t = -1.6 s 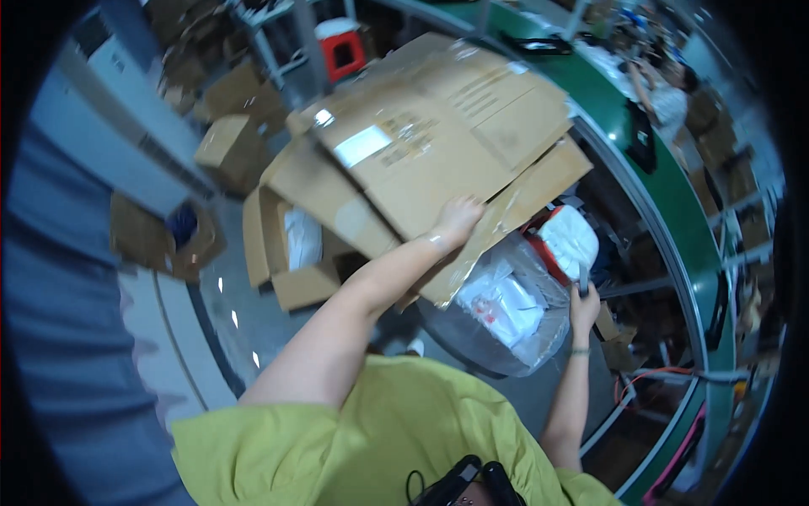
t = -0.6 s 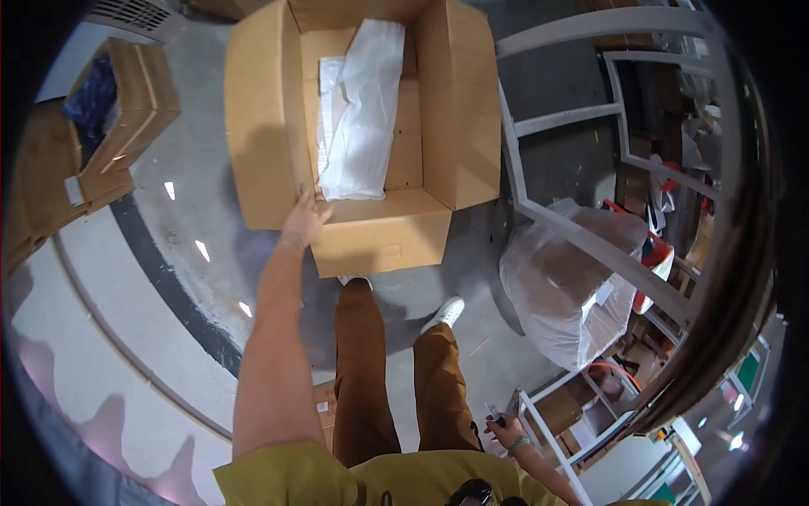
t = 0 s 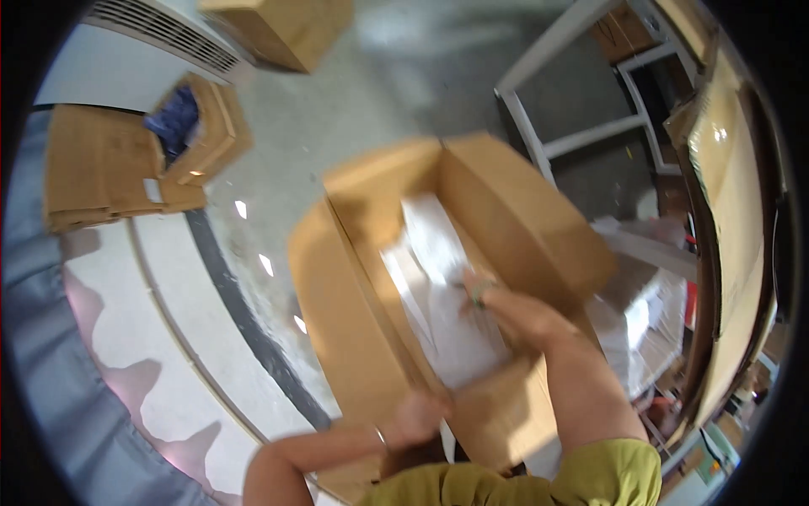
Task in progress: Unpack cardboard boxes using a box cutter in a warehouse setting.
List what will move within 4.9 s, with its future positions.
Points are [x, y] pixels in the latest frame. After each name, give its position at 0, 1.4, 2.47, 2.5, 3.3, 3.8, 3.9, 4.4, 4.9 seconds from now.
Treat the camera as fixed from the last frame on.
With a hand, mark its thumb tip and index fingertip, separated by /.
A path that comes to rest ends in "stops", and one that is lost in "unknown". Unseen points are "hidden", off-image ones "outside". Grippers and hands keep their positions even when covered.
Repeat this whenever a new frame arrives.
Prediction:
box cutter: hidden hidden [504, 377] [505, 378] [507, 396] [533, 379] [519, 373] [503, 327] [531, 371]
cardboard box with red print and white label: [442, 304] [458, 379] [438, 421] [438, 421] [446, 420] [455, 421] [456, 422] [478, 418] [525, 440]
white packing sheets: [442, 297] hidden [645, 338] stops
left hand: [438, 415]/[441, 408] [371, 424]/[372, 407] [482, 362]/[489, 342] [482, 361]/[490, 342] [480, 361]/[488, 343] [471, 363]/[474, 341] [472, 363]/[476, 341] [478, 378]/[491, 363] [524, 432]/[514, 422]
right hand: [465, 317]/[463, 271] [666, 336]/[664, 334] [509, 388]/[512, 381] [509, 388]/[512, 381] [512, 406]/[513, 403] [531, 401]/[526, 389] [511, 384]/[514, 364] [490, 354]/[494, 337] [516, 395]/[520, 388]

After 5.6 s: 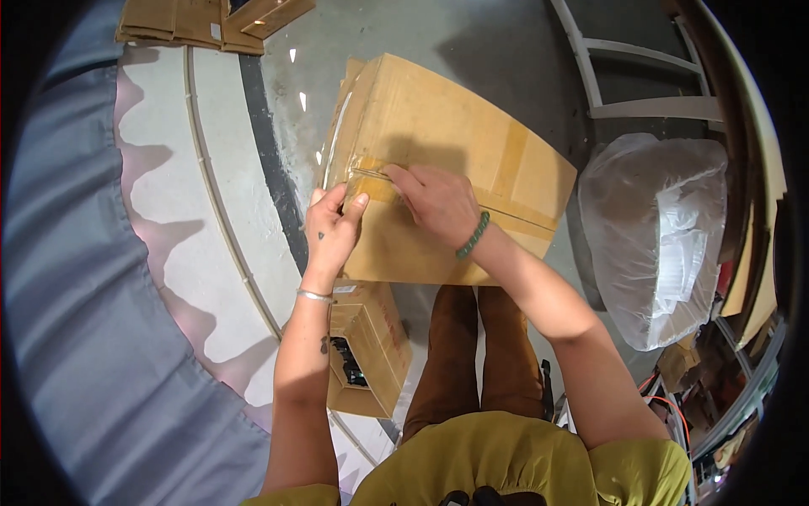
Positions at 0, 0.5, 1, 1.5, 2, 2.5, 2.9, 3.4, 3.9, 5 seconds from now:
box cutter: [375, 175] [371, 156] [478, 189] [526, 206] [506, 198] [481, 252] [464, 218] [441, 219] [450, 226] [459, 440]
cardboard box with red print and white label: [442, 177] [432, 160] [418, 160] [403, 164] [393, 163] [379, 184] [401, 198] [425, 182] [441, 177] [523, 255]
left hand: [360, 198]/[351, 194] [367, 179]/[359, 175] [314, 142]/[317, 141] [291, 122]/[285, 132] [276, 124]/[277, 133] [268, 130]/[266, 139] [262, 211]/[276, 204] [375, 223]/[345, 196] [359, 191]/[346, 169] [345, 197]/[317, 163]
right hand: [408, 188]/[395, 170] [397, 170]/[398, 166] [487, 195]/[488, 193] [534, 213]/[533, 212] [508, 204]/[507, 208] [488, 257]/[489, 258] [475, 224]/[473, 215] [437, 234]/[439, 234] [447, 242]/[446, 237] [497, 427]/[506, 433]

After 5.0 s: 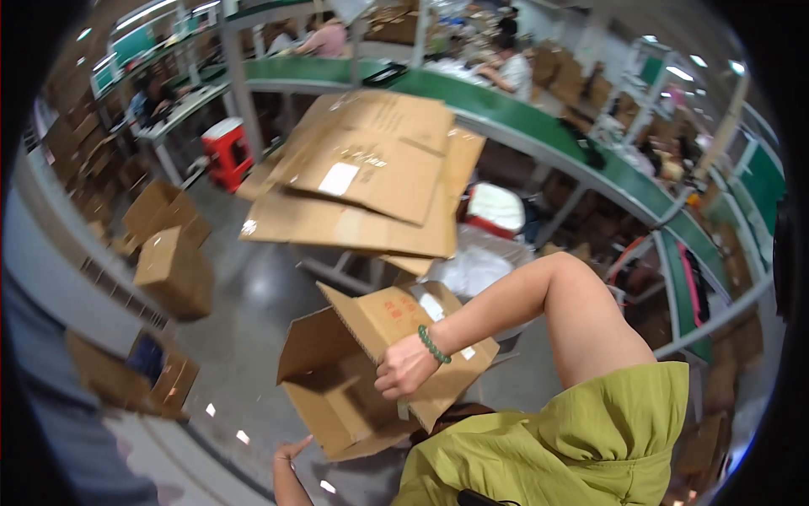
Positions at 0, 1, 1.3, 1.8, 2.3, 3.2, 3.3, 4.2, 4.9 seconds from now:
box cutter: [403, 407] [418, 346] [348, 362] [213, 366] hidden hidden hidden [219, 287] [240, 271]
cardboard box with red print and white label: [379, 367] [389, 368] [339, 396] [291, 421] [150, 149] [388, 171] [382, 156] stops
plain taped cardboard box: [174, 271] [174, 271] [174, 271] [174, 271] [174, 271] [174, 271] [174, 271] [174, 271] [149, 225]
left hand: [312, 440]/[284, 442] [269, 496]/[272, 488] [295, 505]/[285, 494] outside unknown
right hand: [402, 389]/[401, 383] [429, 342]/[429, 333] [363, 368]/[359, 354] [240, 355]/[225, 345] outside [494, 186]/[494, 186] [512, 185]/[513, 182] [217, 286]/[223, 290] [237, 274]/[237, 279]

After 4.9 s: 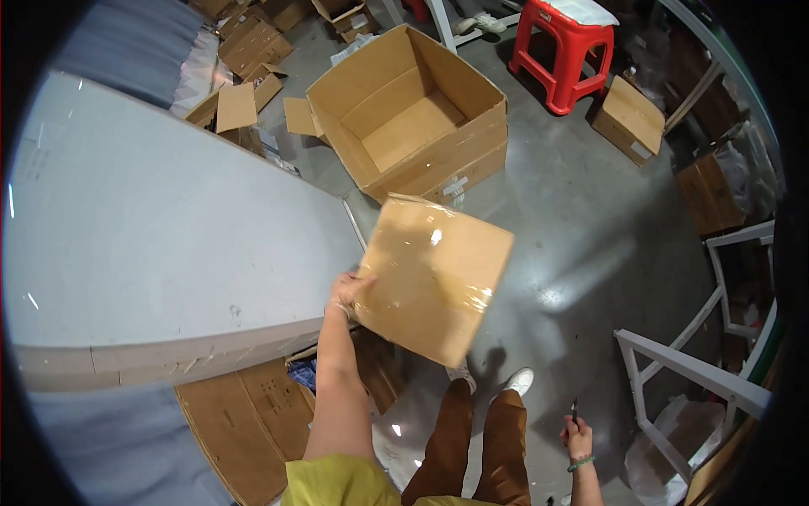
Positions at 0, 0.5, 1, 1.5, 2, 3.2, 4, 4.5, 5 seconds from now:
box cutter: [574, 412] [585, 373] [578, 348] [563, 320] [560, 322] [557, 371] [559, 338] [559, 310] [523, 280]
plain taped cardboard box: [432, 278] [504, 290] [519, 312] [496, 308] [494, 306] [495, 335] [491, 342] [555, 328] [553, 311]
left hand: [377, 275]/[372, 278] [445, 311]/[447, 309] [473, 339]/[471, 304] [545, 286]/[553, 276] [558, 286]/[564, 281] [524, 397]/[524, 393] [496, 417]/[500, 401] [502, 304]/[499, 298] [509, 279]/[505, 268]
right hand: [570, 420]/[563, 419] [584, 382]/[579, 375] [577, 344]/[576, 343] [561, 331]/[564, 330] [550, 339]/[554, 337] [555, 369]/[569, 370] [538, 381]/[550, 375] [565, 343]/[565, 317] [529, 294]/[531, 293]

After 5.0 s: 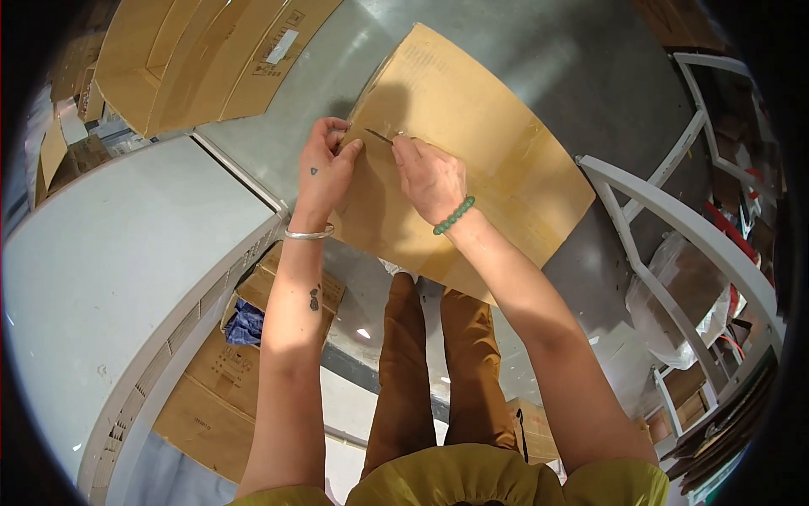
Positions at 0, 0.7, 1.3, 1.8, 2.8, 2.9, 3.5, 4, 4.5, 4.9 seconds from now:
box cutter: [382, 137] [384, 135] [442, 158] [487, 204] [487, 201] [488, 208] [534, 265] [527, 239] [496, 270] [501, 272]
plain taped cardboard box: [458, 164] [463, 171] [478, 172] [477, 181] [463, 184] [460, 185] [435, 192] [390, 186] [374, 192] [374, 207]
left hand: [358, 144]/[348, 129] [368, 149]/[352, 134] [377, 133]/[369, 116] [370, 125]/[370, 107] [372, 105]/[360, 95] [365, 106]/[358, 95] [328, 109]/[327, 103] [271, 142]/[271, 148] [264, 155]/[266, 158] [244, 236]/[260, 226]
right hand: [401, 154]/[404, 152] [414, 158]/[411, 146] [463, 187]/[465, 181] [502, 229]/[504, 225] [497, 228]/[501, 222] [497, 236]/[500, 232] [547, 286]/[548, 284] [529, 247]/[525, 253] [500, 281]/[503, 282] [504, 277]/[506, 262]

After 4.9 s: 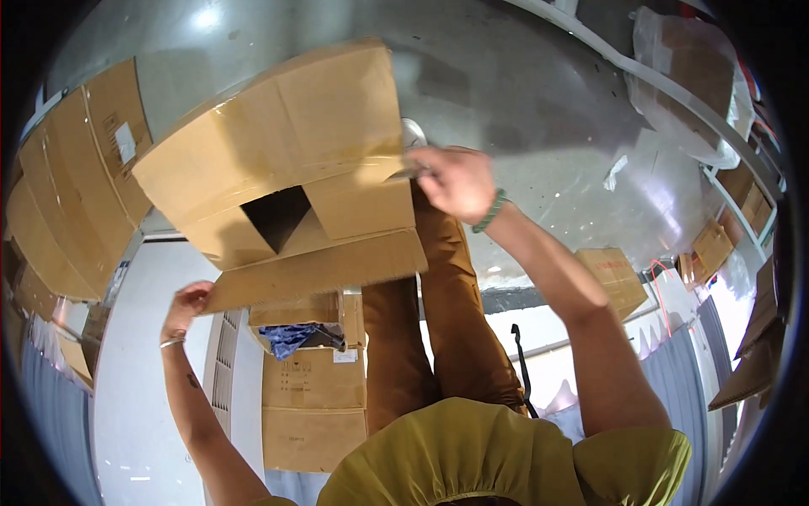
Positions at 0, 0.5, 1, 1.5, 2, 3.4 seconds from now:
box cutter: [410, 173] [342, 263] [268, 373] hidden hidden hidden
plain taped cardboard box: [284, 183] [287, 187] [256, 267] hidden hidden hidden
left hand: [203, 297]/[208, 280] [264, 229]/[227, 250] [167, 277]/[149, 247] [116, 472]/[102, 458] outside [717, 411]/[729, 414]
right hand: [417, 176]/[407, 159] [340, 247]/[329, 236] [304, 350]/[282, 331] unknown

